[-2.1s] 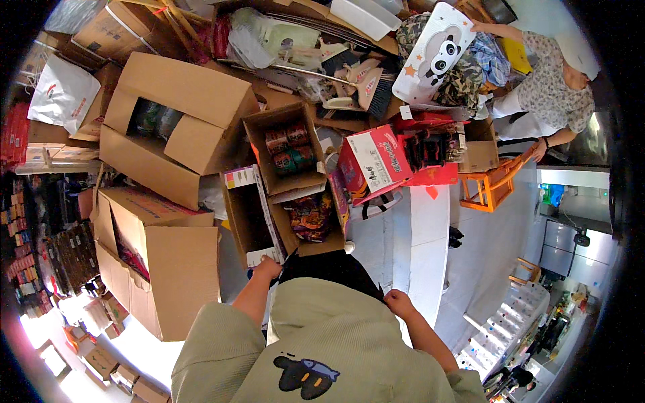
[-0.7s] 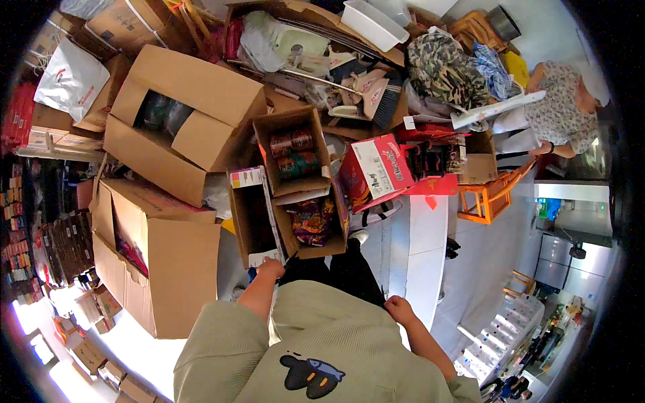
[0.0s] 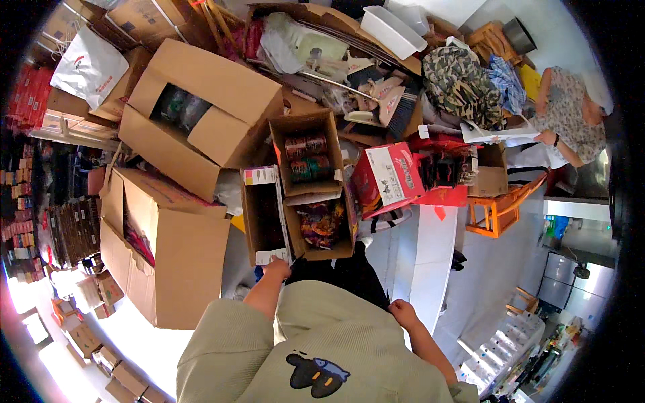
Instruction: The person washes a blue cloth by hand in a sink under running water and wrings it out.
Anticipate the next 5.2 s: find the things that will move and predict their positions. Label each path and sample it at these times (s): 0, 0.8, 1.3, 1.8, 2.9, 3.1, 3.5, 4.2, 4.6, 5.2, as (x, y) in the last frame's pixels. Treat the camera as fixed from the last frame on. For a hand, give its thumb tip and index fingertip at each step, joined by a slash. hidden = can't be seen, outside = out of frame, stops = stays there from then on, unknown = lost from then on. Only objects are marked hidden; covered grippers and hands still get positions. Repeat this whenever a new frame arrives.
left hand: (288, 270)/(274, 254) (286, 266)/(270, 251) (287, 266)/(270, 251) (278, 269)/(266, 253) (292, 256)/(282, 256) (290, 255)/(283, 256) stops
right hand: (390, 305)/(391, 306) (390, 302)/(392, 303) (389, 303)/(391, 304) (387, 298)/(388, 299) (388, 292)/(389, 298) (389, 292)/(390, 297) (391, 291)/(392, 294) (391, 293)/(391, 297) (388, 289)/(390, 293) (388, 289)/(388, 292)

